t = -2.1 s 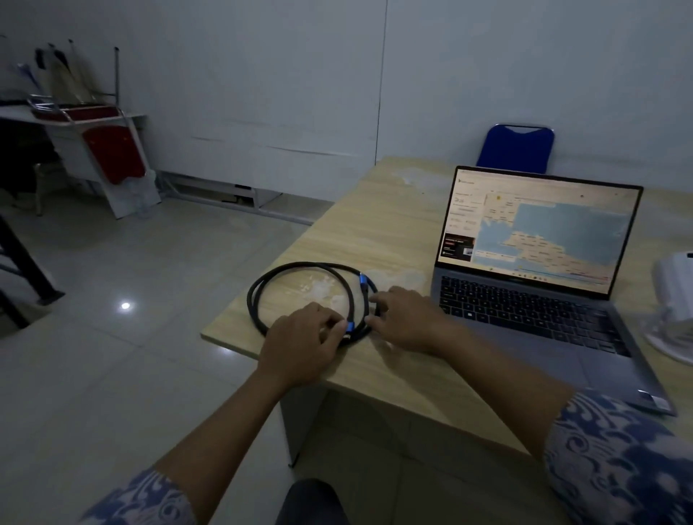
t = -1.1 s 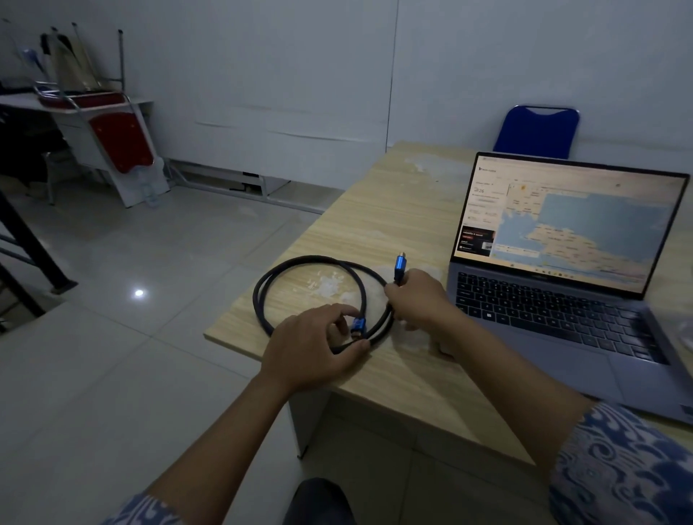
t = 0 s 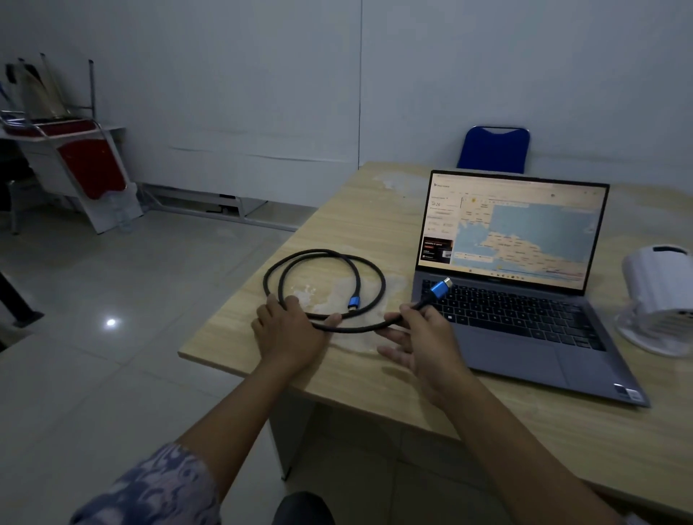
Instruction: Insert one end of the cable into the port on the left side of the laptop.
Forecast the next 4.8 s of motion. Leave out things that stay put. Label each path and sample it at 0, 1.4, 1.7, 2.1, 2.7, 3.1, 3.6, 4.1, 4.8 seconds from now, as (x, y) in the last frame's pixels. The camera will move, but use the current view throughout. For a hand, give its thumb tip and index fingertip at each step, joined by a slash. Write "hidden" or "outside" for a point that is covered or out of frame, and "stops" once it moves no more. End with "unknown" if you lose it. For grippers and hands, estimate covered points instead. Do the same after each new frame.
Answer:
black cable with blue connectors: (323, 253) (332, 243) (333, 244) (332, 244) (333, 243) (333, 242) (332, 232) (336, 214) (321, 218)
left hand: (338, 311)/(294, 301) (385, 314)/(390, 316) (377, 322)/(388, 324) (355, 303)/(366, 304) (359, 326)/(368, 321) (368, 328)/(373, 337) (364, 292)/(367, 298) (381, 258)/(375, 274) (390, 263)/(394, 269)
right hand: (403, 306)/(395, 306) (399, 295)/(392, 304) (416, 296)/(410, 305) (423, 309)/(417, 308) (419, 328)/(415, 325) (410, 327)/(404, 313) (433, 339)/(436, 323) (425, 334)/(433, 324) (414, 338)/(427, 328)

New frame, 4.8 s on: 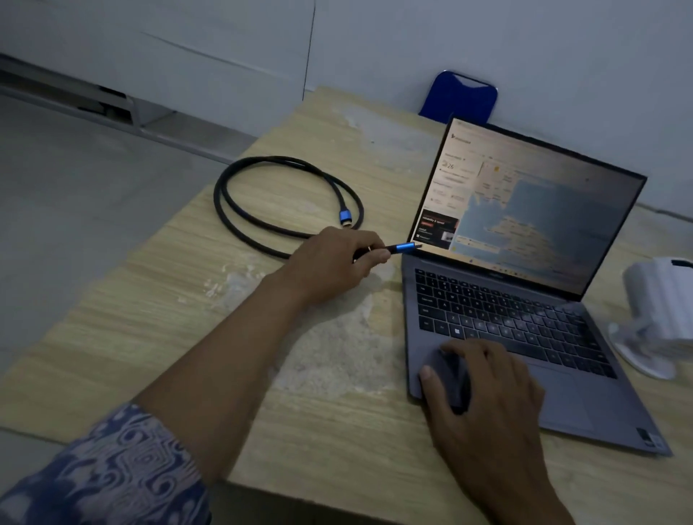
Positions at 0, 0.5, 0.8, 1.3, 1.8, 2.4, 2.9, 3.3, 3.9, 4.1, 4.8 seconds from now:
black cable with blue connectors: (285, 160) (275, 161) (276, 160) (276, 160) (277, 161) (310, 163) (322, 164) stops
left hand: (386, 248)/(386, 254) (388, 260)/(386, 258) (381, 269)/(377, 263) (386, 273)/(385, 264) (389, 273)/(386, 263) (389, 282)/(387, 269) stops
right hand: (425, 374)/(437, 353) (418, 377)/(436, 353) (420, 376)/(437, 353) (396, 391)/(429, 351) (396, 388)/(422, 348) (406, 388)/(417, 333) (415, 387)/(418, 336) stops

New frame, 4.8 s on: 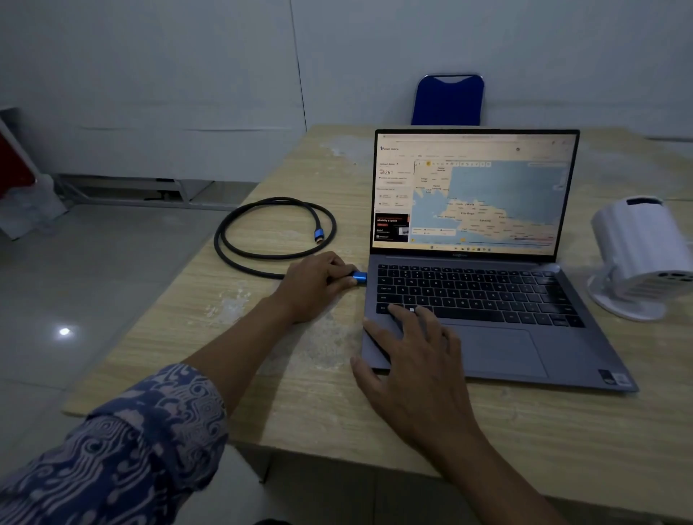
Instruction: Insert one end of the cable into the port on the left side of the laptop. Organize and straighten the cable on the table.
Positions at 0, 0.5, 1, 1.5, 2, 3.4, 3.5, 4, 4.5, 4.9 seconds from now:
black cable with blue connectors: (279, 200) (280, 200) (264, 200) (264, 195) (263, 182) (229, 57) (235, 51) (275, 80) (263, 113) (254, 121)
left hand: (353, 279)/(357, 269) (353, 278)/(357, 264) (285, 254)/(277, 242) (230, 235)/(206, 232) (202, 213)/(207, 213) (243, 207)/(231, 210) (259, 217)/(240, 210) (231, 205)/(232, 210) (291, 224)/(279, 199) (269, 188)/(277, 191)
right hand: (357, 356)/(369, 319) (356, 356)/(368, 318) (375, 310)/(375, 293) (311, 229)/(317, 229) (332, 208)/(341, 209) (278, 108)/(265, 102) (279, 100)/(266, 92) (265, 156)/(257, 168) (283, 102)/(266, 120) (282, 132)/(268, 135)

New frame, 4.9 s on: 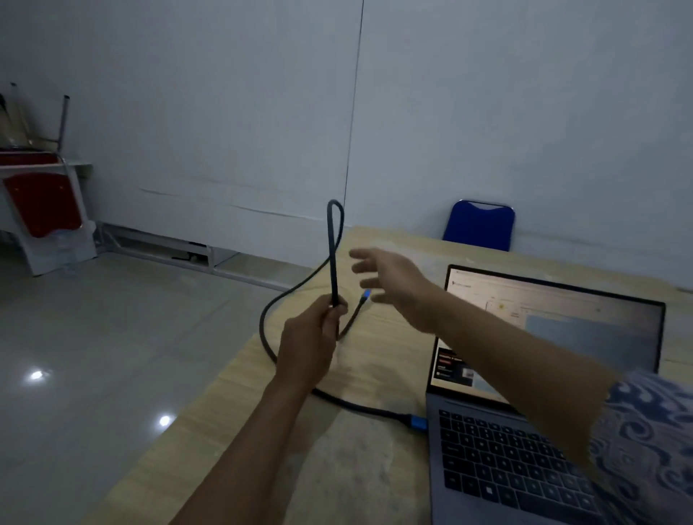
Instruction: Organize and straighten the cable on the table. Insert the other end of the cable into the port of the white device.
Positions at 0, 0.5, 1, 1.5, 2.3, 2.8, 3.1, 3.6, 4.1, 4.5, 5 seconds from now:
black cable with blue connectors: (337, 240) (333, 228) (433, 272) (443, 313) (436, 297) outside outside outside outside outside outside
left hand: (336, 306)/(345, 310) (344, 189)/(356, 192) (488, 297)/(482, 323) (387, 321)/(359, 301) (356, 356)/(334, 336) (393, 326)/(388, 312) outside outside outside outside outside
right hand: (365, 257)/(346, 255) (372, 276)/(357, 285) (504, 207)/(468, 214) (646, 241)/(610, 236) outside outside outside outside outside outside outside

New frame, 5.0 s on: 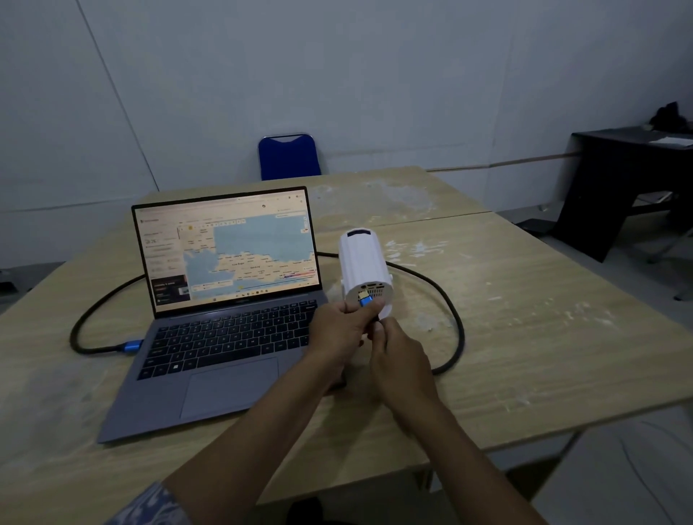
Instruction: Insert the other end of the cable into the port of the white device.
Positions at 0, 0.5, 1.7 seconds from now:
left hand: (382, 301)/(376, 311) (361, 262)/(352, 283) (378, 256)/(342, 266)
right hand: (376, 323)/(371, 338) (377, 308)/(370, 331) (380, 298)/(376, 318)

